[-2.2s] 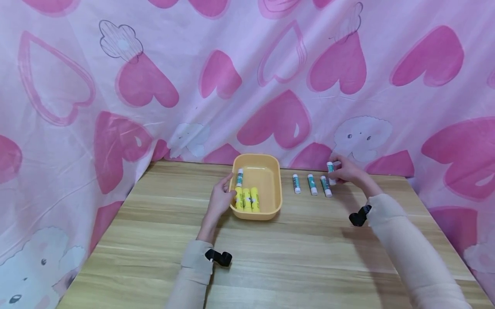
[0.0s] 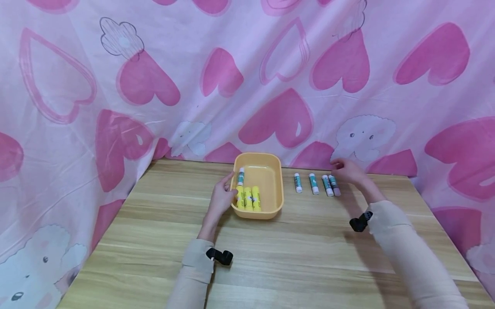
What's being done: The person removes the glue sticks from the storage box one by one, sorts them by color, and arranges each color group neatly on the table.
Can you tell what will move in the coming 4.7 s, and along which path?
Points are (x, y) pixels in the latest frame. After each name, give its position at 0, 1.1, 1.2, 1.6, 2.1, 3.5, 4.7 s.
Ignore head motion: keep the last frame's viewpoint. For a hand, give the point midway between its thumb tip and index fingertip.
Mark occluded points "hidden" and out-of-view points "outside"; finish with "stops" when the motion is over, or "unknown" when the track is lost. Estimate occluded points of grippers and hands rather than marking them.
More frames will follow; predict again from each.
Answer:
right hand: (333, 168) (300, 155) (296, 155) (281, 154) (266, 157) (241, 171) (242, 168)

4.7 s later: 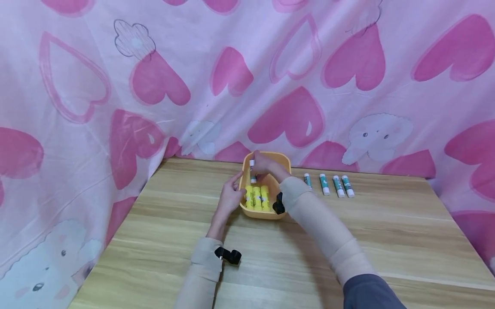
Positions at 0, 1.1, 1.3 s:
green and white glue stick: (253, 171) (276, 157) (285, 156)
right hand: (252, 167) (274, 152) (282, 151)

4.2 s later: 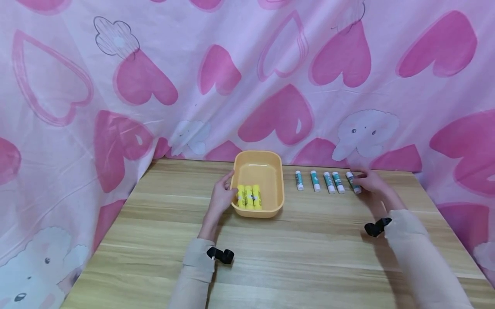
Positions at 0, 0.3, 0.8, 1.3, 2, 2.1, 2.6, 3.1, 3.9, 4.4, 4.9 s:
yellow glue stick: (257, 197) (257, 197) (257, 197) (257, 197) (257, 197) (257, 197) (257, 197) (257, 197) (257, 196) (258, 189) (268, 188)
right hand: (354, 175) (359, 170) (345, 167) (327, 165) (304, 167) (301, 168) (277, 171) (259, 184) (252, 194) (254, 185) (267, 181)

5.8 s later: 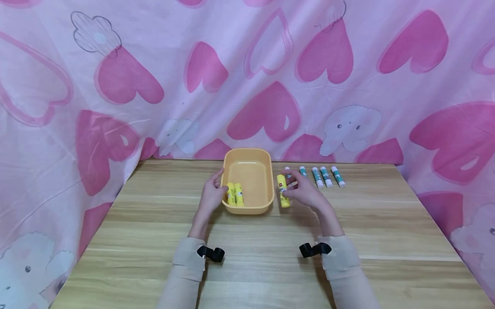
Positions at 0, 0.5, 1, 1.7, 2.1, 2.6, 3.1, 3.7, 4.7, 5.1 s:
yellow glue stick: (284, 191) (289, 198) stops
right hand: (283, 183) (288, 192) (289, 193) (294, 191) (294, 184) (281, 176) (260, 172) (240, 177) (236, 192) (241, 184)

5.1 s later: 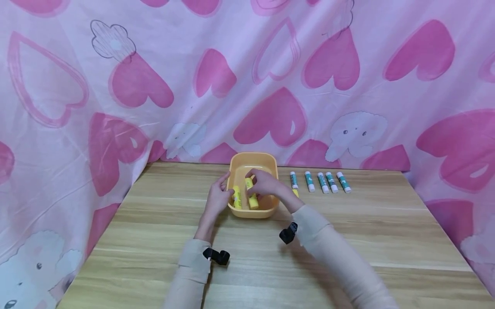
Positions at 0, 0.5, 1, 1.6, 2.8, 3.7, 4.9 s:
yellow glue stick: (251, 193) (266, 183) (291, 178) (309, 192) (315, 205) stops
right hand: (247, 187) (263, 176) (287, 173) (306, 183) (313, 197) (296, 182) (245, 186)

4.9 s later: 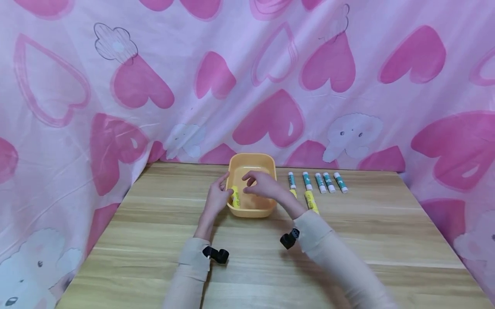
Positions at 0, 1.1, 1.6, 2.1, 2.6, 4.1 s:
yellow glue stick: (236, 197) (236, 195) (236, 195) (237, 197) (250, 192) (320, 191)
right hand: (244, 186) (233, 195) (234, 196) (233, 198) (246, 189) (321, 187)

